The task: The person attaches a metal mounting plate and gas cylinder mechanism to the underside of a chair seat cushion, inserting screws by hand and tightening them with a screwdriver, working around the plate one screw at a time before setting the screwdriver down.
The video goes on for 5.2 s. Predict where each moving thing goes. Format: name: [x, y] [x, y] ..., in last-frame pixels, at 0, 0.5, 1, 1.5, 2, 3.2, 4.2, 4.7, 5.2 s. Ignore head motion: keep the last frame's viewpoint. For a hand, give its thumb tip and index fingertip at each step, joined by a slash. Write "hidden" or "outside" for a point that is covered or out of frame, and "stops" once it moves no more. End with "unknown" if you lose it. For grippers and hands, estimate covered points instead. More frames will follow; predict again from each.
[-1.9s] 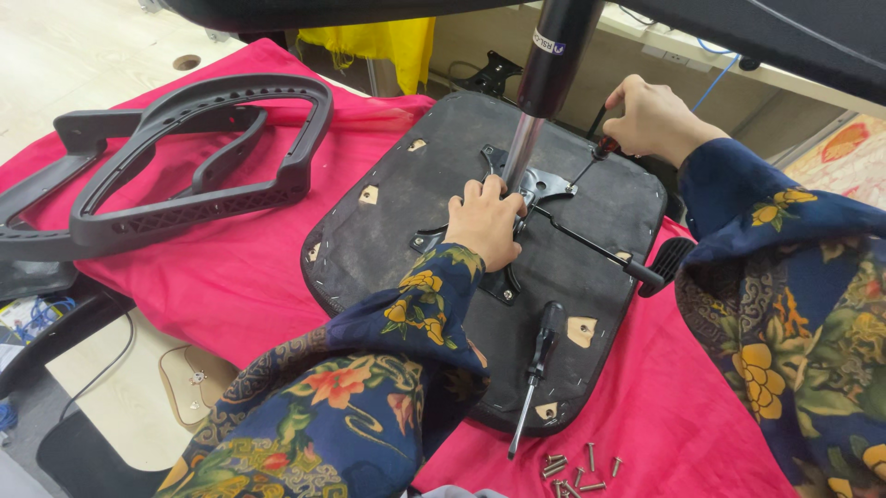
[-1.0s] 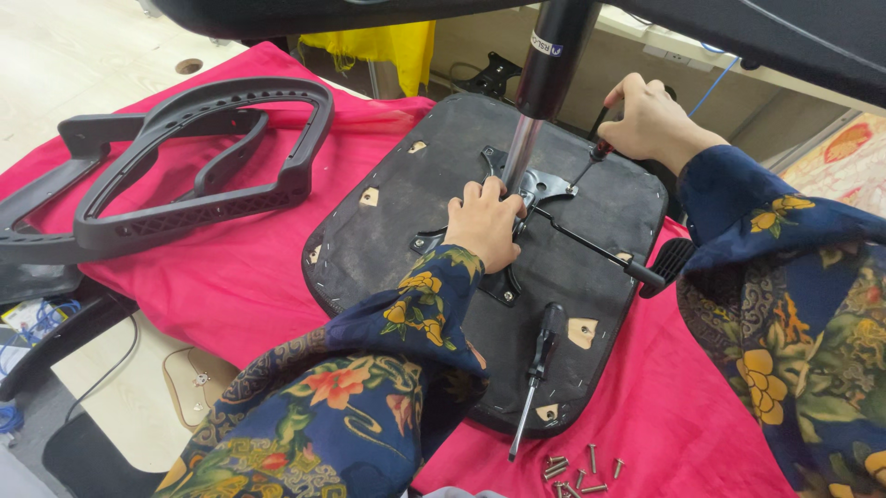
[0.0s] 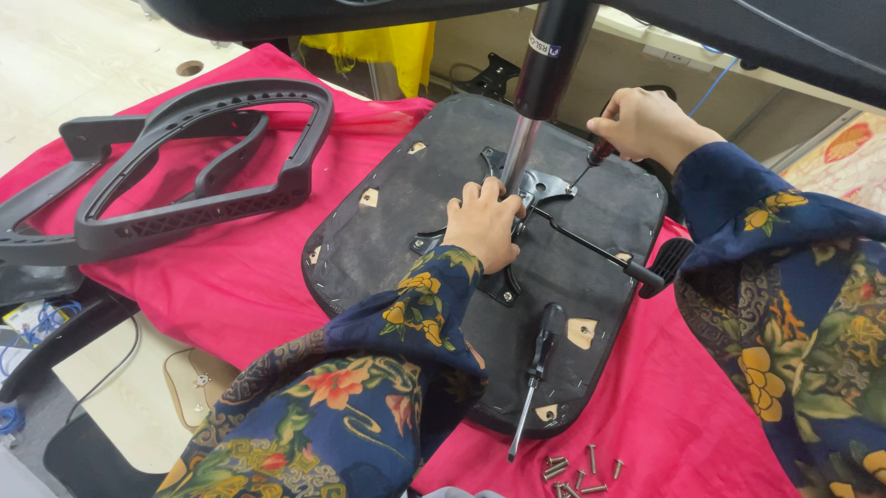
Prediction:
right hand: [597, 127]/[614, 131] [613, 119]/[616, 126] [605, 121]/[609, 123] [597, 122]/[605, 117] [596, 126]/[600, 102] [605, 132]/[611, 107] [595, 129]/[604, 129] [603, 135]/[621, 107] [604, 136]/[606, 117]

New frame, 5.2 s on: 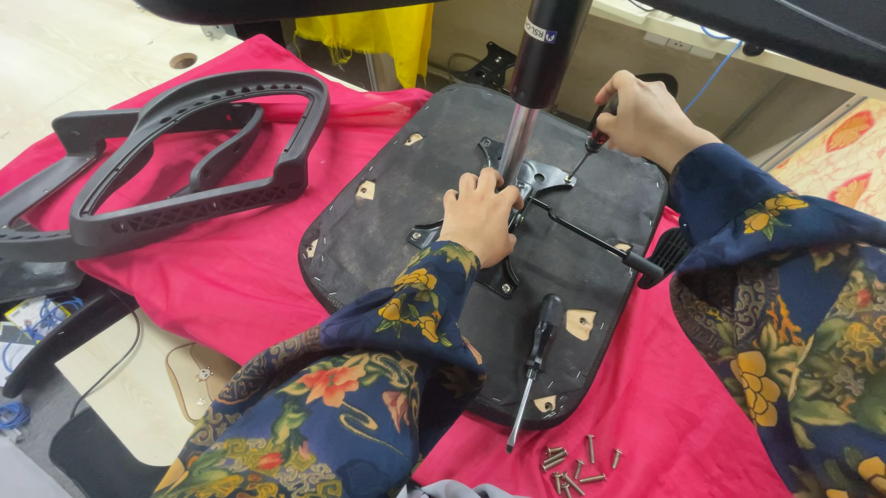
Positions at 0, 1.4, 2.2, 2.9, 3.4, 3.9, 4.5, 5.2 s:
red and black screwdriver: [597, 140] [596, 144] [598, 142] [609, 150] [667, 245] [714, 398] [681, 487] [593, 376]
left hand: [509, 240]/[517, 206] [509, 239]/[517, 207] [507, 237]/[517, 207] [507, 236]/[518, 207] [529, 244]/[529, 200] [647, 455]/[655, 441] [601, 454]/[605, 445] [491, 363]/[488, 353]
right hand: [604, 124]/[606, 104] [603, 133]/[616, 111] [597, 122]/[623, 94] [620, 124]/[630, 147] [697, 267]/[678, 267] [705, 410]/[692, 402] [664, 495]/[657, 496] [561, 383]/[566, 404]

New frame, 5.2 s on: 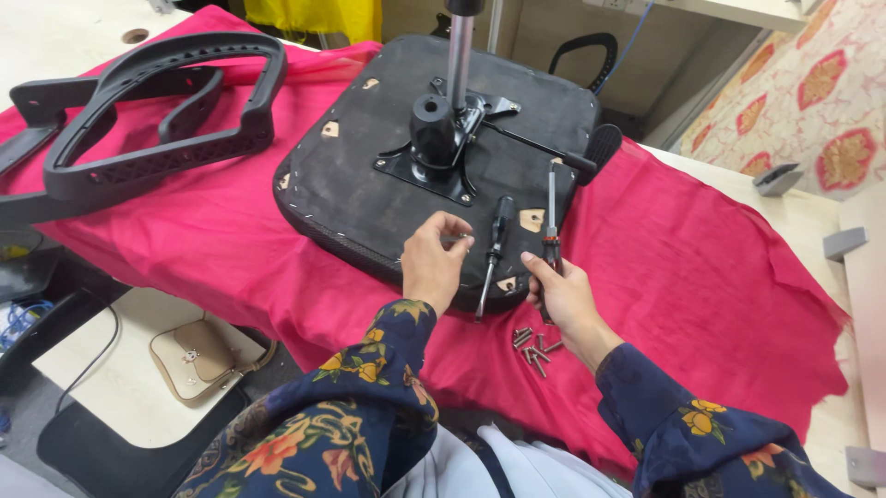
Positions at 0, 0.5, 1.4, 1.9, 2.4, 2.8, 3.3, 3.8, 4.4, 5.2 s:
red and black screwdriver: [552, 245] [429, 171] [453, 131] [438, 76] [433, 68] [437, 61] [440, 61] [452, 62] [453, 52] [444, 61]
silver screw: [458, 237] [393, 174] [418, 128] [421, 86] [428, 79] [438, 78] [451, 76] [457, 80] [455, 77] [461, 85]
left hand: [466, 239]/[463, 232] [393, 179]/[391, 165] [418, 131]/[416, 126] [422, 89]/[423, 81] [427, 81]/[430, 73] [440, 79]/[444, 74] [446, 82]/[452, 66] [454, 78]/[460, 75] [453, 75]/[457, 74] [459, 85]/[462, 84]
right hand: [527, 255]/[533, 273] [415, 191]/[428, 208] [449, 135]/[447, 152] [436, 87]/[453, 76] [432, 77]/[447, 68] [433, 69]/[449, 62] [437, 67]/[453, 60] [449, 70]/[465, 66] [447, 65]/[462, 53] [442, 70]/[456, 57]

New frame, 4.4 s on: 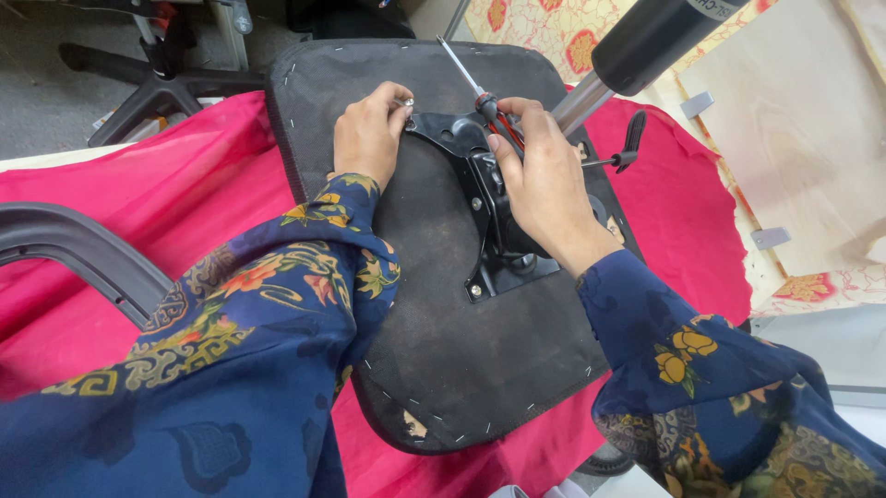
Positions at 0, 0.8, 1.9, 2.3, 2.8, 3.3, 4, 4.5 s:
red and black screwdriver: [489, 107] [473, 124] [465, 65] [462, 65] [459, 44] [456, 44] [455, 56] [471, 102]
right hand: [494, 135]/[506, 106] [483, 142]/[496, 114] [476, 38]/[497, 6] [474, 35]/[501, 13] outside outside/[494, 18] [472, 13]/outside [483, 130]/[516, 141]

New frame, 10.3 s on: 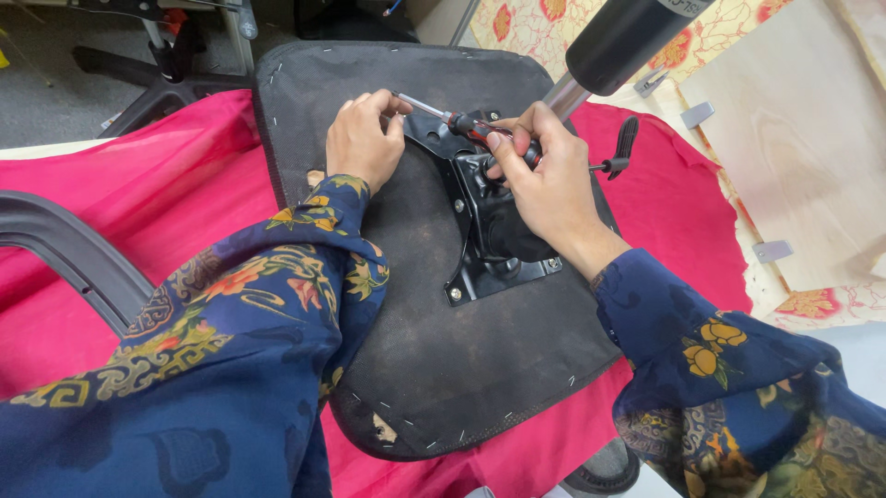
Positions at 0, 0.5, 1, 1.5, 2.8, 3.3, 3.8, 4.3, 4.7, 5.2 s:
red and black screwdriver: [467, 126] [463, 124] [466, 125] [469, 122] [416, 43] [416, 38] outside outside outside outside
silver screw: hidden hidden hidden [404, 110] [390, 113] [390, 115] [394, 82] [404, 85] [396, 91] [396, 91]
left hand: [396, 114]/[402, 112] [407, 107]/[392, 113] [404, 115]/[405, 108] [411, 114]/[399, 110] [394, 117]/[388, 107] [395, 120]/[387, 109] [373, 182]/[346, 134] [389, 304]/[348, 235] [395, 309]/[342, 238] [396, 314]/[342, 243]
right hand: [494, 132]/[524, 150] [490, 129]/[522, 148] [492, 129]/[523, 149] [497, 128]/[527, 146] [457, 2]/outside outside outside outside outside outside

